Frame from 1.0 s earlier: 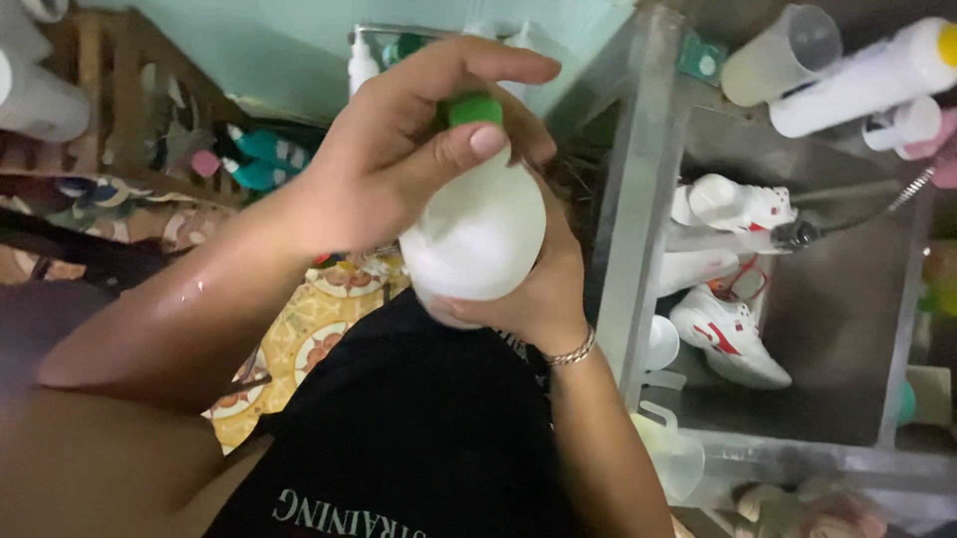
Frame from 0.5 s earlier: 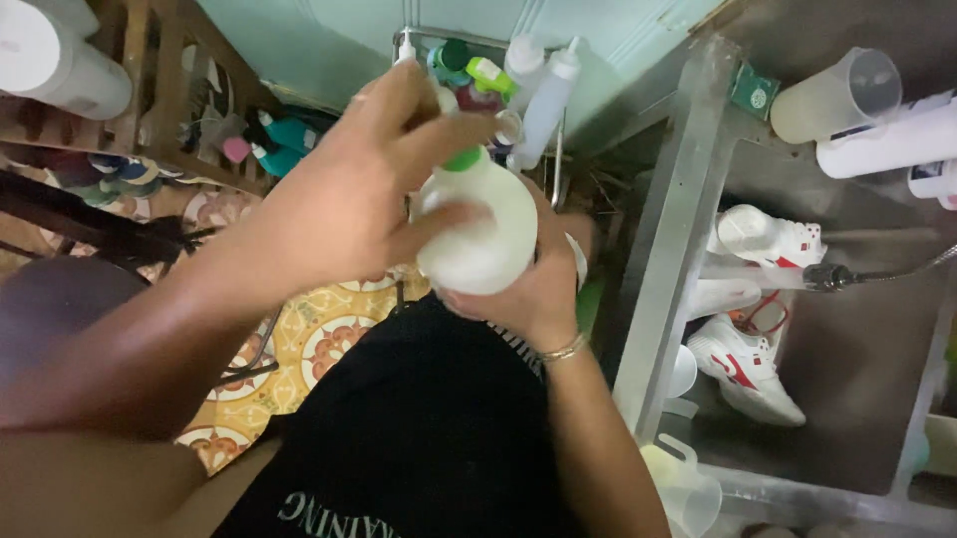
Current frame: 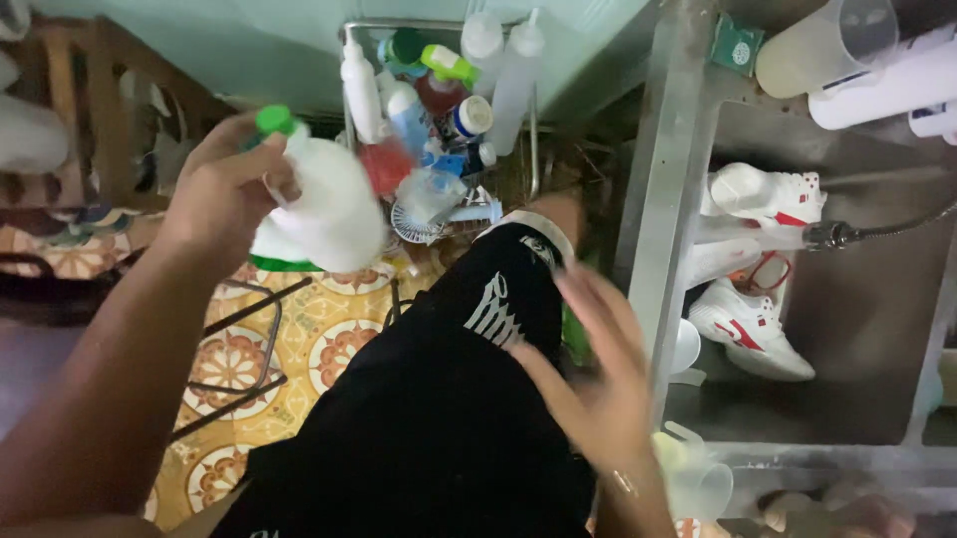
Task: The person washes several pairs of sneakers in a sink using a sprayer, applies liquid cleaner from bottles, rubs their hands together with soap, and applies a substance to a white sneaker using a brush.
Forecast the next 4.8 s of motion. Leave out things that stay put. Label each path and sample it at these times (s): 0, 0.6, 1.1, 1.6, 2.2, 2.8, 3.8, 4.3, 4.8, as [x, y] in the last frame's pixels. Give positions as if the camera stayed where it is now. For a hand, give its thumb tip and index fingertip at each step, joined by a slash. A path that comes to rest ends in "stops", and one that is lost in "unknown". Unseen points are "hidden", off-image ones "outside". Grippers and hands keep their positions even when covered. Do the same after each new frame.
small clear measuring cup: [694, 478] [694, 478] [728, 496] [738, 402] [717, 84] [719, 73] [705, 91] stops
white sneaker with red trim: [766, 196] [766, 196] [766, 196] [766, 196] [766, 196] [767, 209] [741, 353] [786, 367] [793, 231]
left hand: [280, 157]/[282, 122] [304, 175]/[299, 154] [484, 249]/[488, 236] [694, 396]/[732, 354] [707, 127]/[694, 106] [713, 116]/[716, 97] [745, 254]/[754, 232] [755, 296]/[751, 311] [764, 248]/[782, 255]
right hand: [518, 356]/[569, 283] outside [683, 484]/[770, 483] [697, 418]/[829, 373] [775, 282]/[777, 271] [756, 186]/[728, 202] [789, 403]/[769, 350] [904, 380]/[848, 333] [728, 324]/[720, 305]

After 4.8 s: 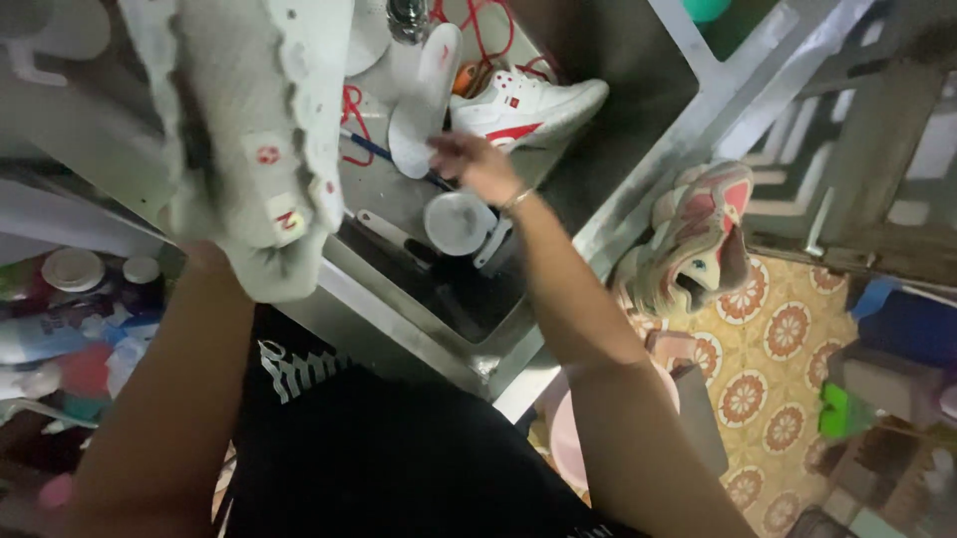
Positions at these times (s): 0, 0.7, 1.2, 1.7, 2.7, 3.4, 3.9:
white sneaker with red trim: [254, 120] [238, 72] [284, 122] [338, 307] [319, 347] [253, 373] [249, 365]
blue-handled paintbrush: [381, 154] [465, 155] [559, 155] [521, 271] [522, 199] outside outside
left hand: [237, 185]/[285, 149] [222, 207]/[257, 108] [258, 207]/[306, 174] [278, 281]/[341, 282] [320, 334]/[293, 331] [323, 338]/[295, 337] [315, 334]/[283, 336]
right hand: [440, 161]/[429, 142] [360, 138]/[361, 106] [542, 196]/[542, 161] [458, 213]/[465, 205] [593, 202]/[543, 184] outside outside

